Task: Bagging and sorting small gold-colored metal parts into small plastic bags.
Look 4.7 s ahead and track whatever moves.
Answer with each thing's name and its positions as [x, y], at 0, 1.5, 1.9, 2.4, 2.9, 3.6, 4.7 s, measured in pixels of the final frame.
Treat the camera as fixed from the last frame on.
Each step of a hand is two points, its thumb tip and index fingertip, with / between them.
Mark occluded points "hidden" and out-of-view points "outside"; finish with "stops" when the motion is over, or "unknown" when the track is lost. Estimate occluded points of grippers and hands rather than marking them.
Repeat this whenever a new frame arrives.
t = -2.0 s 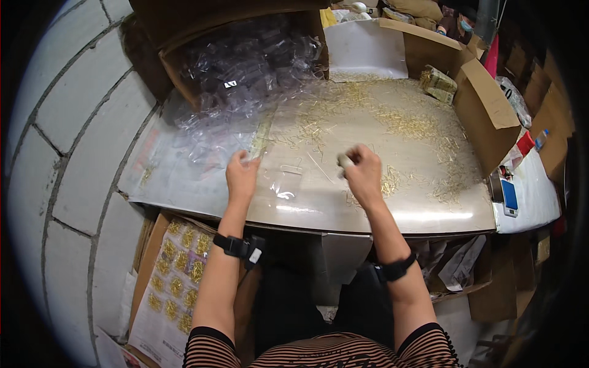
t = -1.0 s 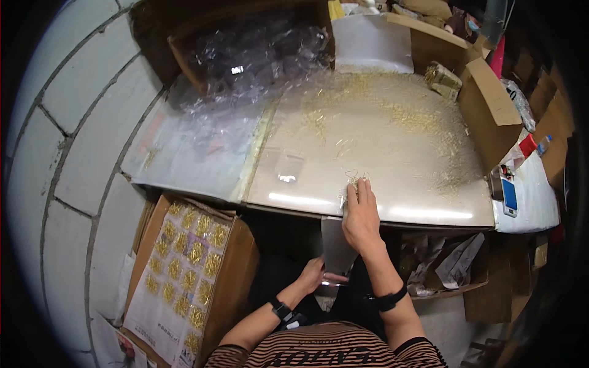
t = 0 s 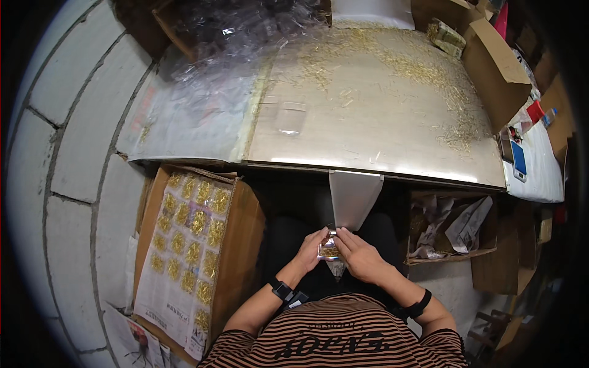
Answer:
small clear plastic box: [329, 247] [333, 245] [340, 244] [341, 243] [339, 248] [338, 238] [351, 235]
bunch of gold paper clips: [329, 248] [330, 241] [339, 240] [344, 239] [346, 253] [345, 250] [357, 244]
left hand: [324, 227]/[337, 234] [324, 227]/[333, 233] [330, 220]/[342, 226] [332, 220]/[346, 224] [331, 223]/[345, 232] [335, 217]/[342, 214] [343, 224]/[349, 220]
right hand: [346, 254]/[338, 238] [358, 124]/[355, 106] [344, 151]/[341, 132] [393, 235]/[385, 219] [353, 236]/[350, 220] [339, 253]/[343, 220] [363, 220]/[358, 207]

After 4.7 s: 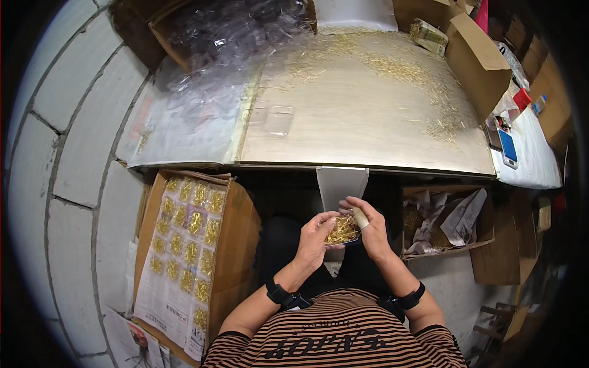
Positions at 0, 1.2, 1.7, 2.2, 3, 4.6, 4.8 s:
small clear plastic box: [341, 229] [330, 223] [148, 294] [181, 302] hidden [183, 308] [183, 308]
small clear plastic box: [279, 121] [279, 121] [279, 121] [279, 121] [279, 121] [337, 233] [339, 235]
bunch of gold paper clips: [341, 229] [329, 223] [148, 294] [181, 302] hidden [183, 308] [183, 308]
left hand: [332, 219]/[338, 215] [310, 210]/[327, 211] [152, 284]/[159, 277] [182, 303]/[177, 296] [233, 164]/[230, 167] [323, 215]/[340, 221] [323, 217]/[339, 223]
right hand: [352, 214]/[346, 201] [352, 213]/[347, 211] [330, 217]/[324, 213] [326, 229]/[318, 221] [449, 163]/[451, 151] [374, 217]/[358, 195] [373, 226]/[358, 207]

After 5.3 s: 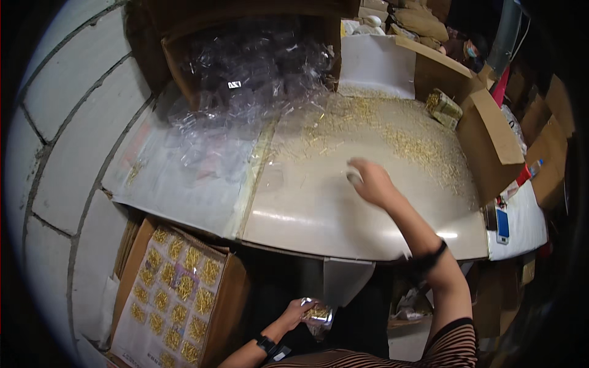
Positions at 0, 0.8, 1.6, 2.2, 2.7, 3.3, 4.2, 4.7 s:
small clear plastic box: [318, 314] [318, 316] [330, 311] [329, 317] [327, 328] [331, 317] [336, 318] [330, 314]
left hand: [314, 302]/[319, 303] [311, 305]/[318, 307] [321, 293]/[331, 297] [319, 300]/[330, 304] [328, 305]/[336, 309] [324, 300]/[332, 299] [322, 297]/[337, 302] [319, 297]/[327, 294]
right hand: [350, 176]/[349, 165] [358, 189]/[355, 171] [326, 230]/[325, 211] [368, 319]/[363, 308] [335, 322]/[331, 310] [343, 321]/[344, 311] [346, 302]/[344, 299] [333, 328]/[330, 303]

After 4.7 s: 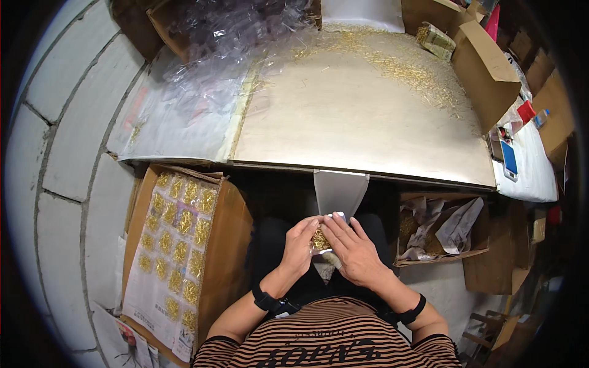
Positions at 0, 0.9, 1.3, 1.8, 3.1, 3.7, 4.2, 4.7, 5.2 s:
small clear plastic box: [326, 236] [328, 231] [244, 255] [132, 311] hidden hidden hidden hidden [154, 290]
small clear plastic box: [259, 103] [259, 103] hidden hidden [267, 112] [280, 235] [301, 238] [323, 239] [331, 242]
bunch of gold paper clips: [412, 76] [412, 76] [412, 76] [412, 76] [404, 80] [372, 101] [386, 84] [381, 93] [368, 121]
left hand: [315, 220]/[325, 217] [314, 228]/[326, 216] [228, 239]/[246, 234] [145, 295]/[148, 292] [254, 107]/[249, 109] [269, 233]/[272, 223] [291, 229]/[301, 228] [315, 218]/[324, 222] [318, 221]/[329, 224]
right hand: [333, 255]/[326, 224] [345, 230]/[346, 229] [348, 219]/[343, 211] [317, 238]/[311, 234] [395, 110]/[400, 105] [354, 126]/[355, 107] [370, 111]/[377, 94] [360, 125]/[365, 106] [364, 133]/[375, 114]

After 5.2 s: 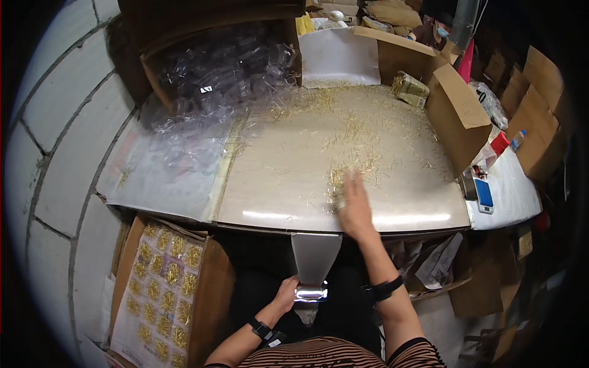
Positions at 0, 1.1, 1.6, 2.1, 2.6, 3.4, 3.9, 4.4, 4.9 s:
small clear plastic box: [311, 293] [309, 292] [302, 301] [305, 298] [306, 291] [311, 299] [289, 292] [307, 294] [311, 294]
bunch of gold paper clips: [342, 184] [309, 286] [304, 304] [313, 306] [309, 298] [308, 306] [281, 291] [301, 288] [309, 289]
left hand: [298, 274]/[309, 276] [297, 273]/[310, 276] [294, 285]/[304, 290] [304, 279]/[315, 282] [295, 276]/[306, 277] [301, 284]/[312, 285] [278, 279]/[290, 280] [298, 277]/[308, 280] [303, 280]/[312, 282]
right hand: [339, 194]/[350, 175] [341, 280]/[334, 267] [310, 309]/[297, 296] [308, 293]/[306, 274] [329, 298]/[330, 276] [320, 281]/[321, 275] [277, 188]/[281, 170] [300, 215]/[300, 197] [379, 184]/[383, 167]

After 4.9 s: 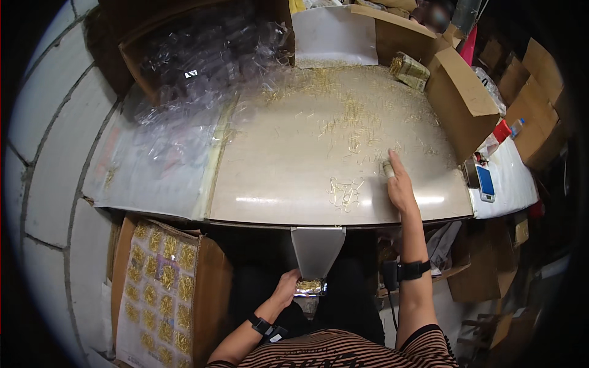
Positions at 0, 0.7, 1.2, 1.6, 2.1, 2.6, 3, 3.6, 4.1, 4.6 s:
right hand: [378, 171]/[382, 153] [309, 224]/[309, 203] [351, 291]/[343, 279] [316, 293]/[312, 271] [317, 296]/[321, 266] [315, 301]/[318, 267] [321, 294]/[308, 279] [323, 285]/[319, 262] [321, 285]/[317, 262] [327, 294]/[332, 267]

